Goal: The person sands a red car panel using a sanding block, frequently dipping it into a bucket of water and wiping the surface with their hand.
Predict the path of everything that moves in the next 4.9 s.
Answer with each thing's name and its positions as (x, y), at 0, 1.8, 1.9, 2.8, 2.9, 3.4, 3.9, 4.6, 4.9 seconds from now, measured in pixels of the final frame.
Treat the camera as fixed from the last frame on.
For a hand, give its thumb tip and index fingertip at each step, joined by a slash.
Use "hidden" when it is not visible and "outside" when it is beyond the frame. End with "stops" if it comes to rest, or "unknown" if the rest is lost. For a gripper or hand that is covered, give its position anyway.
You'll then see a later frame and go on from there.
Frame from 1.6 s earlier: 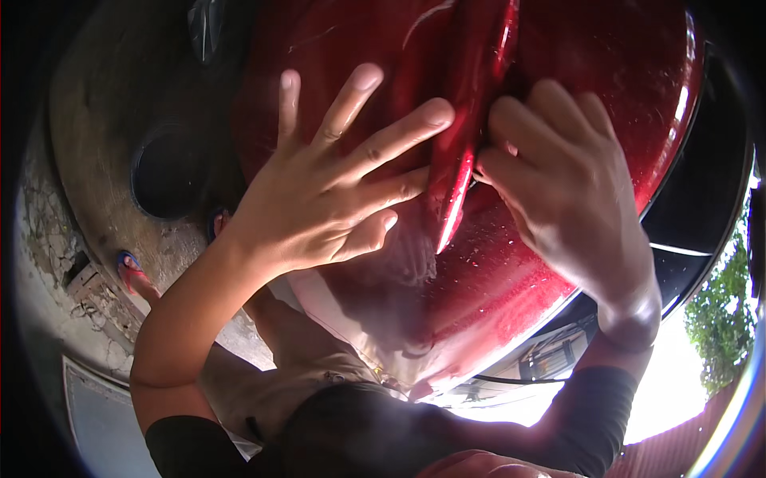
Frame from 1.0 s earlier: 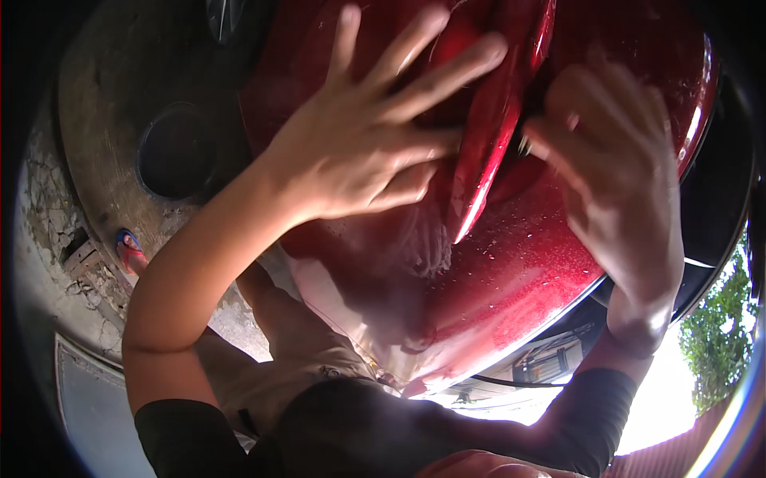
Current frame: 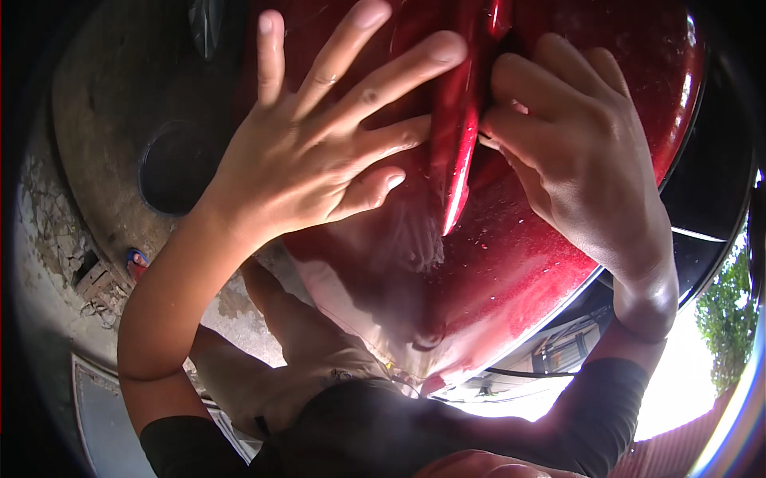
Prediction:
black sanding block with sandpaper: (487, 139) hidden hidden hidden hidden (489, 48) (488, 77) hidden hidden
left hand: (402, 163)/(415, 123) (213, 332)/(187, 320) (212, 331)/(186, 320) (206, 324)/(189, 322) stops
right hand: (502, 138)/(510, 128) (523, 126)/(484, 104) (515, 155)/(473, 136) (496, 131)/(473, 108) (507, 137)/(485, 114) (513, 105)/(491, 83) (509, 122)/(487, 98) (490, 127)/(457, 106) (503, 123)/(471, 107)

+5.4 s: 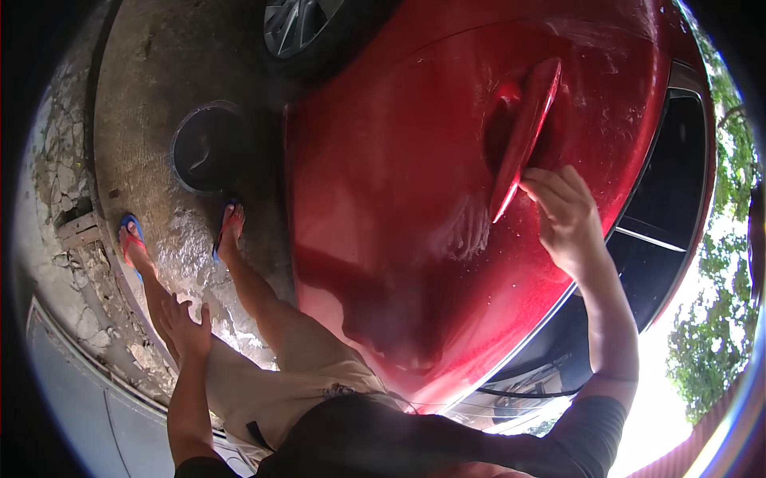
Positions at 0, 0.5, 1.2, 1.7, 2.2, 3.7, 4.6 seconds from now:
black sanding block with sandpaper: hidden hidden (579, 114) (521, 174) (559, 122) (550, 152) (493, 222)
left hand: (203, 308)/(188, 305) (204, 304)/(188, 302) (204, 306)/(187, 303) (200, 309)/(184, 308) (198, 305)/(182, 302) (187, 315)/(169, 309) (164, 331)/(136, 299)
right hand: (549, 189)/(534, 170) (554, 183)/(541, 164) (588, 155)/(577, 138) (539, 198)/(534, 180) (525, 175)/(557, 134) (489, 215)/(533, 167) (481, 251)/(495, 225)

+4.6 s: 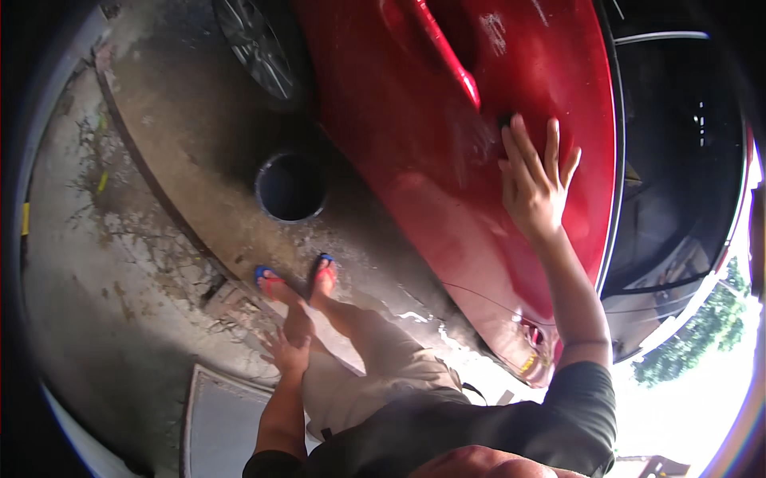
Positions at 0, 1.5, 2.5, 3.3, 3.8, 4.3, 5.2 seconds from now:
black sanding block with sandpaper: (507, 127) hidden (308, 188) (309, 186) (307, 185) (526, 140) (539, 121)
left hand: (310, 340)/(279, 326) (461, 42)/(490, 2) (482, 67)/(483, 24) (487, 66)/(498, 24) (400, 129)/(440, 138) (475, 23)/outside (473, 33)/outside
right hand: (515, 159)/(510, 129) (287, 182)/(293, 174) (307, 187)/(310, 184) (301, 183)/(315, 183) (299, 180)/(309, 179) (526, 131)/(542, 138) (540, 113)/(552, 125)

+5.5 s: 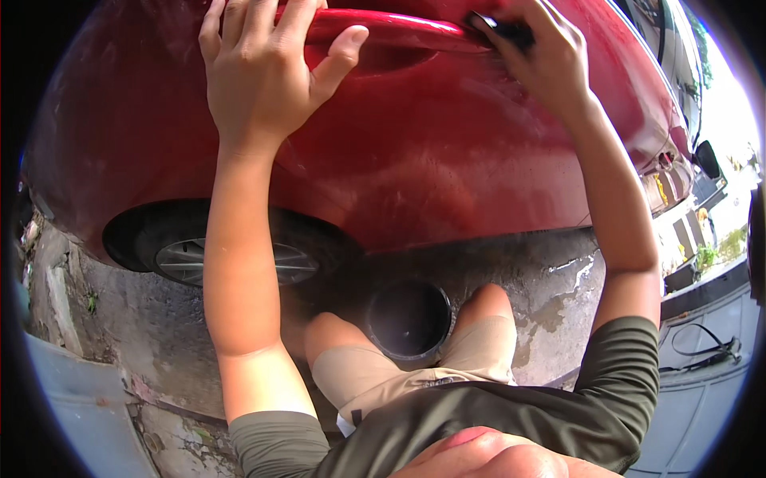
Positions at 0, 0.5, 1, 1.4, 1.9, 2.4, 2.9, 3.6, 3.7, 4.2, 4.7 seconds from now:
black sanding block with sandpaper: (502, 32) (479, 22) (502, 31) (467, 15) (512, 36) (483, 24) (424, 311) (424, 316) (419, 320) (393, 307) (410, 308)
left hand: (364, 29)/(306, 15) (361, 31)/(301, 17) (365, 27)/(307, 17) (360, 29)/(301, 20) (367, 30)/(307, 20) (359, 30)/(303, 18) (512, 130)/(521, 63) (350, 143)/(259, 100) (361, 163)/(281, 123) (372, 293)/(341, 270) (397, 309)/(395, 304)
right hand: (491, 27)/(512, 22) (469, 26)/(498, 18) (487, 33)/(505, 20) (471, 27)/(496, 20) (482, 29)/(507, 19) (486, 39)/(496, 18) (414, 305)/(421, 306) (417, 321)/(415, 311) (413, 322)/(410, 313) (400, 306)/(397, 294) (428, 304)/(430, 302)

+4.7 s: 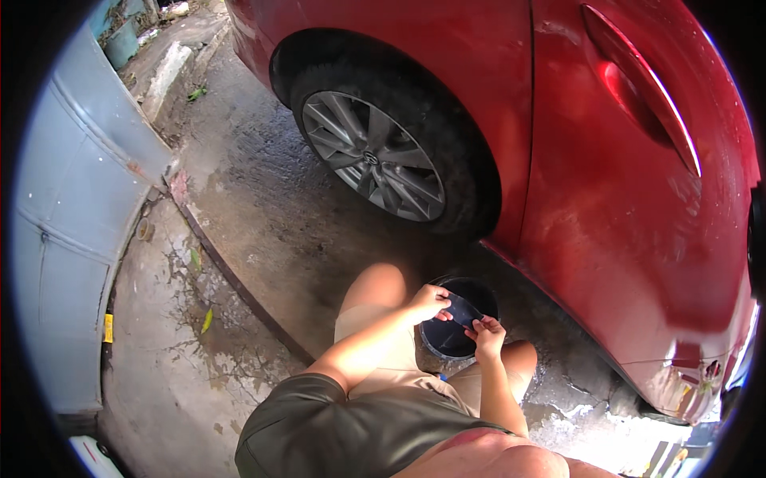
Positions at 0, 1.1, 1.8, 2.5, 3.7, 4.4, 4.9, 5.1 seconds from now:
black sanding block with sandpaper: (462, 311) hidden (392, 286) hidden hidden hidden (395, 241) (423, 121)
black bucket: (458, 318) (431, 307) (378, 274) (376, 274) (364, 257) (360, 248) stops
left hand: (453, 302)/(453, 298) (403, 277)/(404, 266) (388, 239)/(381, 225) (429, 261)/(425, 250) (375, 227)/(364, 221) (350, 219)/(338, 214) (361, 221)/(349, 215) (364, 222)/(353, 215)
right hand: (476, 320)/(480, 320) (421, 322)/(421, 312) (392, 298)/(388, 285) (392, 312)/(395, 306) (376, 290)/(365, 275) (357, 281)/(348, 264) (392, 233)/(392, 228) (426, 163)/(413, 114)

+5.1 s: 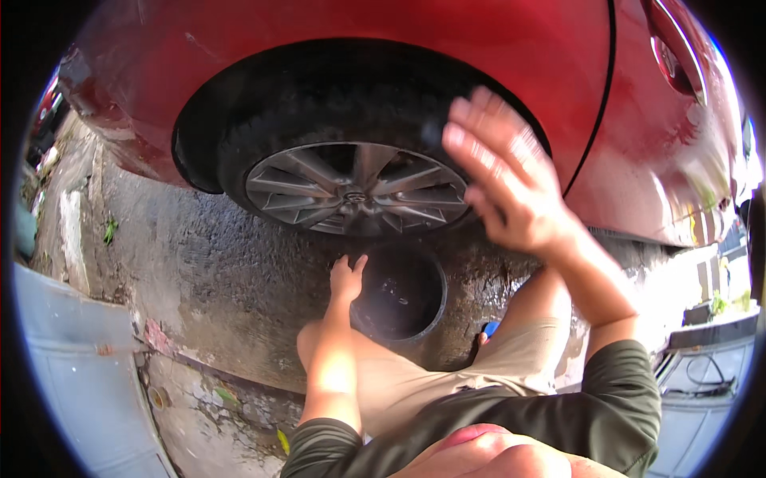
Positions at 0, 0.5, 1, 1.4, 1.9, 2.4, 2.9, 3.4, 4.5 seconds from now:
black sanding block with sandpaper: (452, 139) (479, 20) (532, 45) (553, 53) (515, 15) (520, 31) (524, 49) (460, 20) outside
right hand: (471, 186)/(450, 137) (510, 71)/(473, 5) (533, 91)/(495, 26) (542, 102)/(509, 32) (516, 70)/outside (458, 58)/outside (505, 108)/(467, 35) (461, 94)/(418, 9) (483, 88)/outside

